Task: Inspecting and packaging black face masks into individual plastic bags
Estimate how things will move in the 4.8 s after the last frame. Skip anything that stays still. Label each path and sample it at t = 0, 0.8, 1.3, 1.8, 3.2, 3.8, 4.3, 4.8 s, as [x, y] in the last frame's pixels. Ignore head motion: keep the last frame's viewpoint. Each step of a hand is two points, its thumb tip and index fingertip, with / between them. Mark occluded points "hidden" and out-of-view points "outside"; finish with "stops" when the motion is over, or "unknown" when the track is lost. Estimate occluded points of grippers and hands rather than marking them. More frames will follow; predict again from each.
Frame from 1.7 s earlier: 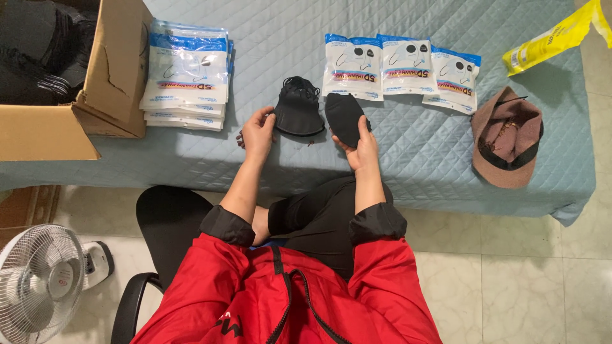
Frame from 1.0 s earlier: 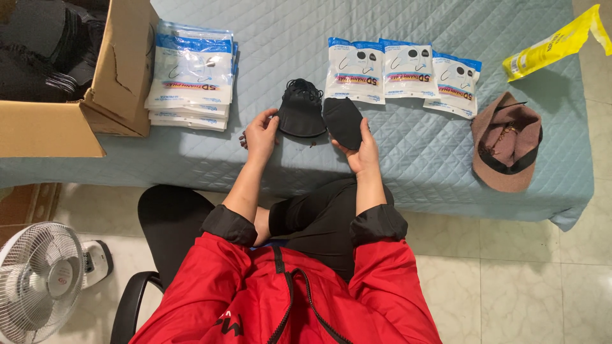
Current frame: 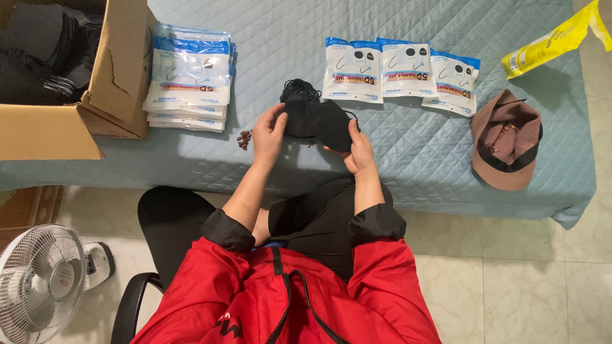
small bunch of black face masks: [332, 126] [328, 127] [350, 117] [345, 118] [337, 121] stops
left hand: [284, 115]/[283, 104] [302, 120]/[302, 117] [280, 104]/[279, 102] [275, 116]/[274, 109] stops
right hand: [353, 119]/[336, 123] [346, 118]/[336, 121] [361, 119]/[358, 121] [359, 118]/[356, 120] [350, 121]/[348, 119] stops

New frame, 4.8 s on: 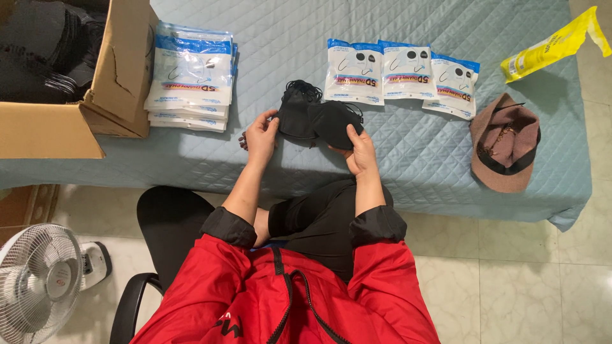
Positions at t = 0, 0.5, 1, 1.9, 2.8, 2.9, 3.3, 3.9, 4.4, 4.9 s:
small bunch of black face masks: [337, 124] [334, 125] [329, 128] [347, 123] [353, 116] [355, 115] [341, 121] [364, 119] [343, 120] [325, 131]
left hand: [276, 120]/[276, 112] [277, 116]/[277, 109] [303, 124]/[299, 113] [279, 98]/[277, 93] [276, 118]/[274, 113] [275, 119]/[272, 113] [300, 116]/[300, 109] [287, 105]/[287, 94] [281, 117]/[272, 105] [306, 126]/[309, 119]
right hand: [349, 124]/[346, 122] [344, 125]/[343, 124] [338, 127]/[337, 124] [360, 120]/[357, 121] [369, 124]/[374, 125] [371, 123]/[376, 125] [351, 125]/[355, 123] [364, 124]/[367, 126] [343, 129]/[350, 128] [331, 134]/[333, 128]

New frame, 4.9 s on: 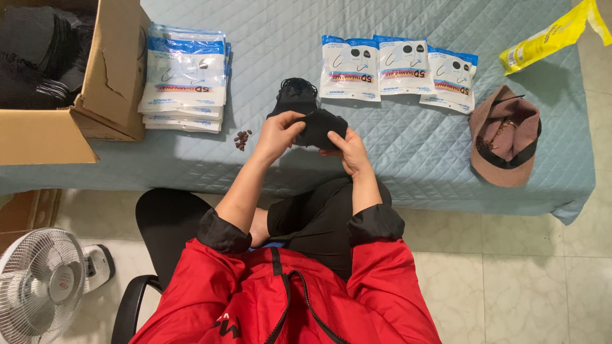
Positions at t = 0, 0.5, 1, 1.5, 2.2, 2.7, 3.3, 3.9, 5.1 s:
stack of black face masks: [295, 101] [295, 101] [302, 112] [312, 89] [287, 159] [256, 215] [176, 323] [128, 267] [162, 250]
white and blue plastic mask bag: [185, 74] [185, 74] [185, 74] [185, 74] [185, 74] [185, 74] [185, 74] [185, 74] [272, 92]
left hand: [303, 125]/[306, 118] [278, 116]/[275, 105] [293, 122]/[274, 111] [297, 105]/[287, 95] [299, 141]/[295, 121] [282, 193]/[284, 181] [275, 230]/[279, 197] [237, 220]/[240, 207] [234, 216]/[235, 204]
right hand: [328, 133]/[330, 126] [334, 123]/[336, 115] [320, 130]/[328, 117] [329, 122]/[340, 108] [317, 141]/[320, 138] [306, 171]/[308, 169] [273, 228]/[273, 224] [239, 165]/[240, 158] [306, 110]/[304, 113]

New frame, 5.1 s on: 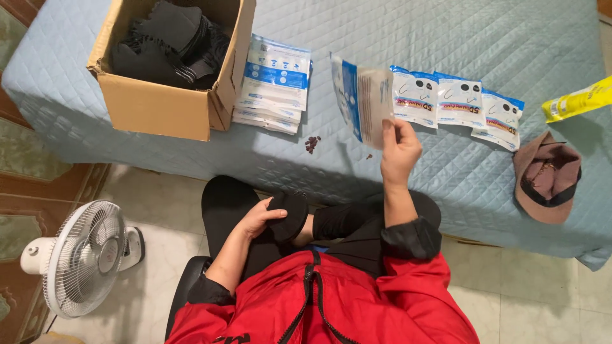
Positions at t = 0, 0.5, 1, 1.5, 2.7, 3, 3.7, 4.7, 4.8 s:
stack of black face masks: [286, 216] [303, 236] [315, 234] [313, 234] [323, 236] [328, 228] [336, 215] hidden hidden
white and blue plastic mask bag: [363, 102] [325, 199] [337, 200] [339, 201] [342, 198] [344, 196] [331, 197] [337, 200] [340, 202]
left hand: [286, 213]/[287, 202] [304, 239]/[306, 212] [318, 233]/[319, 205] [314, 231]/[312, 201] [324, 220]/[323, 210] [334, 224]/[325, 219] [327, 230]/[327, 201] [309, 208]/[326, 197] [330, 227]/[340, 205]
right hand: [388, 122]/[386, 124] [340, 216]/[341, 216] [344, 215]/[346, 221] [338, 217]/[341, 224] [330, 224]/[333, 227] [339, 217]/[339, 221] [345, 212]/[346, 215] [375, 202]/[352, 208] [368, 209]/[340, 214]

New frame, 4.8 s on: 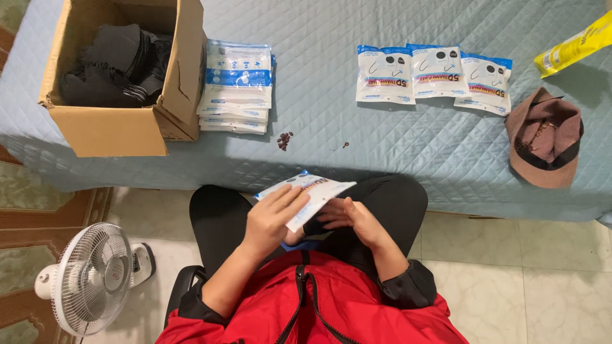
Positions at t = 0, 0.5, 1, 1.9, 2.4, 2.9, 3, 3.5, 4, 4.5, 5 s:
white and blue plastic mask bag: [306, 195] [317, 190] [305, 217] [305, 217] [366, 144] [485, 82] [487, 80] [484, 74] [487, 81] stops
left hand: [300, 222]/[310, 197] [323, 248]/[328, 214] [278, 193]/[278, 189] [265, 187]/[265, 201] [258, 181]/[267, 184] [264, 180]/[272, 182] [265, 178]/[274, 184] [272, 179]/[279, 184] [294, 207]/[296, 205] [307, 210]/[299, 211] [303, 209]/[295, 212]
right hand: [347, 197]/[322, 206] [327, 196]/[335, 217] [328, 210]/[335, 224] [329, 196]/[332, 214] [387, 155]/[389, 163] [493, 100]/[499, 100] [493, 100]/[497, 97] [498, 101]/[486, 111] [379, 135]/[376, 132] [373, 150]/[380, 145] [373, 149]/[380, 146]

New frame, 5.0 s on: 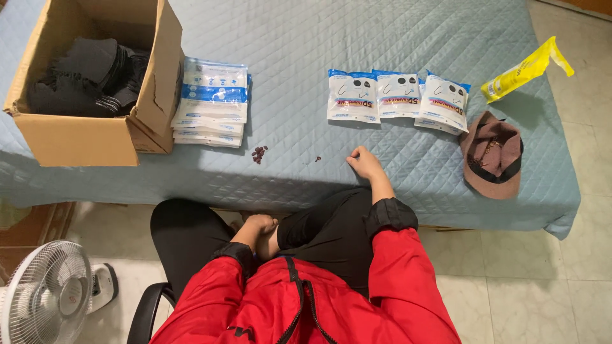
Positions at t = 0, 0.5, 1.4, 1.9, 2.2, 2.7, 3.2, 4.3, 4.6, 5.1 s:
stack of black face masks: hidden hidden hidden [56, 92] [56, 92] [69, 88] [39, 58] [303, 148] [301, 146] [302, 140]
left hand: [280, 219]/[272, 223] [278, 220]/[270, 224] [264, 227]/[260, 227] [105, 104]/[120, 88] [89, 97]/[111, 67] [76, 87]/[85, 84] [64, 67]/[47, 46] [309, 147]/[301, 129] [308, 150]/[297, 127] [296, 145]/[290, 138]
right hand: [346, 159]/[352, 157] [347, 157]/[354, 154] [347, 155]/[354, 150] [349, 154]/[356, 151] [350, 153]/[356, 150] [350, 153]/[356, 151] [353, 138]/[353, 136] [309, 145]/[308, 135] [306, 144]/[306, 134] [308, 141]/[310, 130]

